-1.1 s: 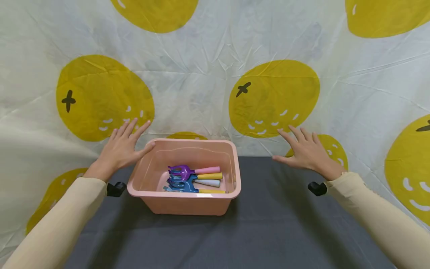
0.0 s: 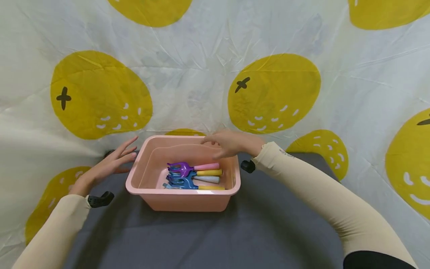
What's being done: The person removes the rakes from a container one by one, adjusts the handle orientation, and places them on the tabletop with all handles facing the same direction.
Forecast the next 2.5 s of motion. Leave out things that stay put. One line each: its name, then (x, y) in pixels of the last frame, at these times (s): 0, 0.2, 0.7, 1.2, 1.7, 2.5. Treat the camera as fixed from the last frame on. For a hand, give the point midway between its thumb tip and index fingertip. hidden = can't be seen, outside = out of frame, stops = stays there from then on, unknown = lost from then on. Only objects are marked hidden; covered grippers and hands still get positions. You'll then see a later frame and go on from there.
purple rake with pink handle: (193, 168) (193, 168) (193, 168) (191, 168) (191, 168) (205, 138)
left hand: (139, 146) (142, 149) (145, 157) stops
right hand: (210, 154) (206, 162) (199, 171) (194, 165) (195, 165) (217, 143)

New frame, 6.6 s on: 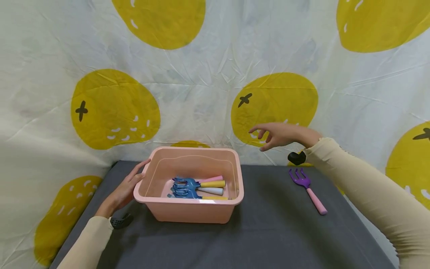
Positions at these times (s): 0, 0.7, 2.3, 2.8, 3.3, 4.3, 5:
blue rake with yellow handle: (200, 185) (200, 185) hidden (199, 185) (208, 174) (231, 146) (269, 157)
right hand: (259, 142) (220, 155) unknown

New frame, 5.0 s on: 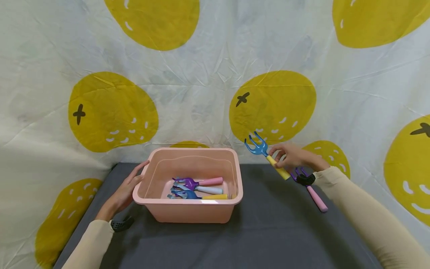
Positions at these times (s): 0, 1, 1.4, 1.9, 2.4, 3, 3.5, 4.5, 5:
blue rake with yellow handle: (267, 156) (288, 185) (291, 188) (291, 188) (280, 182) stops
right hand: (276, 163) (297, 192) (299, 194) (300, 194) (295, 181) (256, 156) (228, 152) (195, 190) (198, 198)

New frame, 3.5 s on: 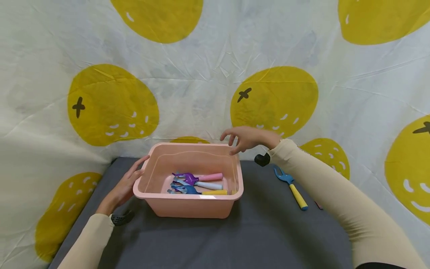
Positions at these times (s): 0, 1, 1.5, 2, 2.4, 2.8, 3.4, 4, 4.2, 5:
blue rake with yellow handle: (202, 193) (202, 193) (202, 193) (202, 193) (199, 193) (198, 192) (194, 175) (204, 159) (213, 154) (254, 151)
right hand: (229, 148) (196, 185) (198, 194) (198, 191) (207, 196) (205, 195) (201, 178) (211, 164) (221, 160) (260, 156)

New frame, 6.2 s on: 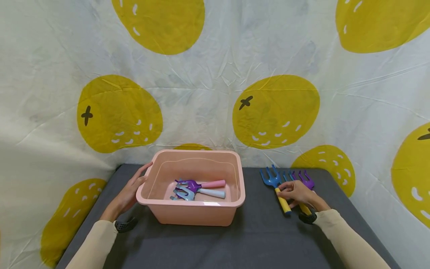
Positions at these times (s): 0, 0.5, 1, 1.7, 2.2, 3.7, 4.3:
right hand: (282, 193) (283, 195) (284, 196) (278, 175) (257, 158) (201, 192) (209, 202)

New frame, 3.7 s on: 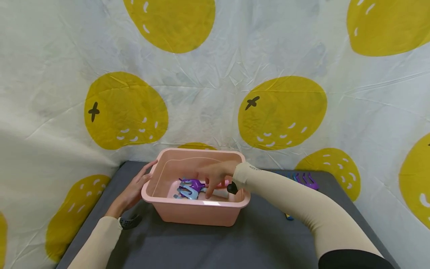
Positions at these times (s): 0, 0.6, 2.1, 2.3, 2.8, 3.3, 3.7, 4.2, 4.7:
light blue rake with white handle: (198, 198) (198, 198) hidden (196, 196) (198, 178) (204, 163) (216, 158) (243, 157) (277, 169)
right hand: (205, 191) (213, 201) unknown

